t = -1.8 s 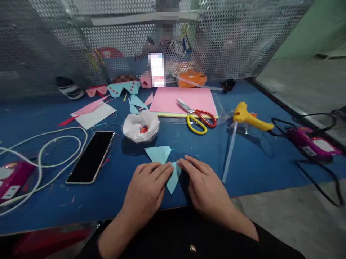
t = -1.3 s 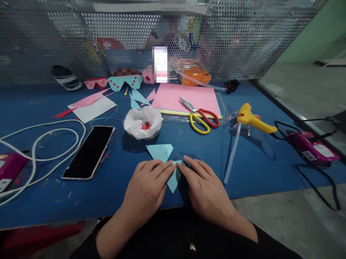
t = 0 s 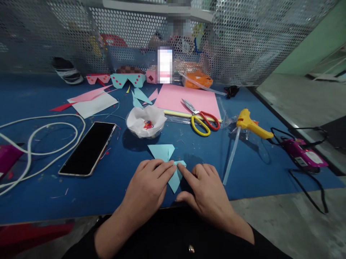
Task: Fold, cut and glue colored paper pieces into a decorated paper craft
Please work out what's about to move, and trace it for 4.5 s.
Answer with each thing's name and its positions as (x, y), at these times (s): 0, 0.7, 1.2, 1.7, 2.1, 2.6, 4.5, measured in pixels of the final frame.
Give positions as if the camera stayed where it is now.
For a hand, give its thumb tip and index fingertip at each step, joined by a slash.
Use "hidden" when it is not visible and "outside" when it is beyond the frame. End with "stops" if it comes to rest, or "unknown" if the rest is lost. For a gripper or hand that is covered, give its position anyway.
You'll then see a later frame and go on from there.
light blue folded paper: (169, 162) (169, 162) (170, 162) (170, 163) (172, 162) (196, 160) (188, 168)
left hand: (165, 177)/(178, 166) (165, 178)/(178, 168) (164, 178)/(178, 168) (165, 177)/(178, 168) (166, 172)/(179, 165) (184, 139)/(188, 143) (207, 132)/(216, 127)
right hand: (175, 195)/(178, 164) (192, 180)/(189, 167) (181, 187)/(179, 168) (193, 177)/(186, 162) (202, 158)/(197, 152) (217, 114)/(201, 116) (178, 148)/(173, 134)

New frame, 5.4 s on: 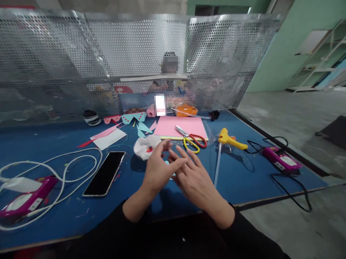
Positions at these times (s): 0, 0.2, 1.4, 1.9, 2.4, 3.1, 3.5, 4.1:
light blue folded paper: (170, 170) (170, 170) (170, 170) (170, 170) (170, 170) (170, 170) (126, 145) (135, 169)
left hand: (181, 158)/(174, 142) (166, 156)/(169, 153) (186, 171)/(181, 169) (118, 153)/(127, 161) unknown
right hand: (174, 173)/(166, 159) (175, 179)/(169, 167) (170, 184)/(166, 190) (192, 187)/(188, 187) (184, 182)/(180, 174) (177, 186)/(174, 181) (177, 186)/(174, 181) (172, 185)/(168, 177)

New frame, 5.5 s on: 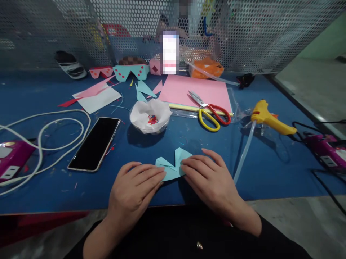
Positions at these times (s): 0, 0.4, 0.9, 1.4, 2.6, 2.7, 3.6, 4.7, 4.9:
left hand: (160, 178)/(169, 175) (161, 182)/(168, 174) (168, 183)/(174, 181) (168, 181)/(174, 181) (169, 183)/(181, 176) (170, 186)/(180, 178) (174, 192)/(182, 177) (174, 194)/(183, 178) (174, 194)/(184, 179)
right hand: (186, 172)/(181, 169) (194, 178)/(185, 174) (188, 178)/(183, 177) (184, 175)/(183, 179) (185, 173)/(187, 176) (184, 173)/(187, 177) (202, 170)/(204, 174) (196, 196)/(196, 175) (207, 191)/(207, 172)

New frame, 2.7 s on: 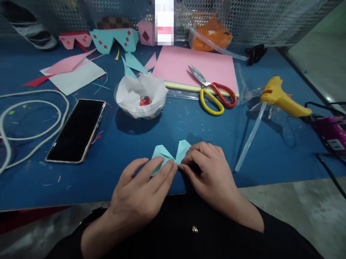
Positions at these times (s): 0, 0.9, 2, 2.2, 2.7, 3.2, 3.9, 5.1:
left hand: (167, 177)/(178, 167) (171, 182)/(180, 166) (171, 185)/(181, 168) (171, 184)/(182, 168) (164, 171)/(164, 174) (151, 167)/(149, 174) (158, 188)/(167, 173) (163, 175)/(171, 170)
right hand: (182, 162)/(185, 165) (202, 158)/(204, 162) (196, 185)/(196, 164) (208, 181)/(208, 160) (176, 191)/(171, 169) (174, 196)/(168, 169) (174, 194)/(168, 169) (189, 173)/(183, 170)

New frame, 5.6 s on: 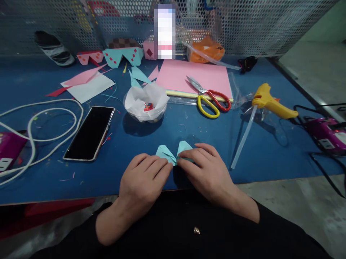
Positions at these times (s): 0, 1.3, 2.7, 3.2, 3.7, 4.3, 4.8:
left hand: (168, 168)/(173, 164) (165, 160)/(164, 165) (180, 179)/(180, 162) (174, 178)/(177, 163) unknown
right hand: (185, 163)/(177, 164) (182, 158)/(183, 161) (211, 156)/(205, 155) (189, 178)/(185, 161) (190, 177)/(185, 161) (190, 177)/(186, 161) (200, 176)/(194, 160)

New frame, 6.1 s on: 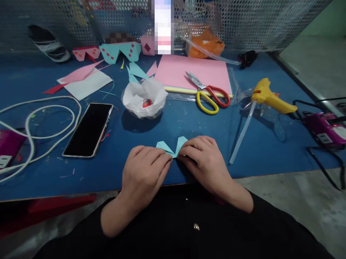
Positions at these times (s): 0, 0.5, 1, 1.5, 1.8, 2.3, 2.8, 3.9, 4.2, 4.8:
light blue folded paper: (174, 150) (175, 149) (174, 149) (175, 151) (175, 153) (175, 146) (175, 147) (176, 148) (176, 147) (173, 143)
yellow hot glue gun: (268, 96) (268, 96) (268, 96) (268, 96) (268, 96) (268, 96) (268, 96) (327, 74) (263, 124) (225, 147)
left hand: (170, 158)/(173, 158) (169, 154)/(170, 158) (169, 154)/(169, 161) (168, 155)/(168, 160) (168, 160)/(171, 160) (166, 162)/(169, 154) (160, 168)/(165, 155) (159, 168)/(163, 155) (165, 158)/(167, 151) (163, 150)/(166, 153)
right hand: (180, 153)/(179, 157) (180, 151)/(180, 155) (181, 152)/(180, 156) (182, 154)/(182, 157) (187, 156)/(182, 158) (177, 176)/(180, 151) (192, 173)/(195, 149) (290, 90)/(283, 94) (237, 135)/(231, 129) (213, 155)/(204, 148)

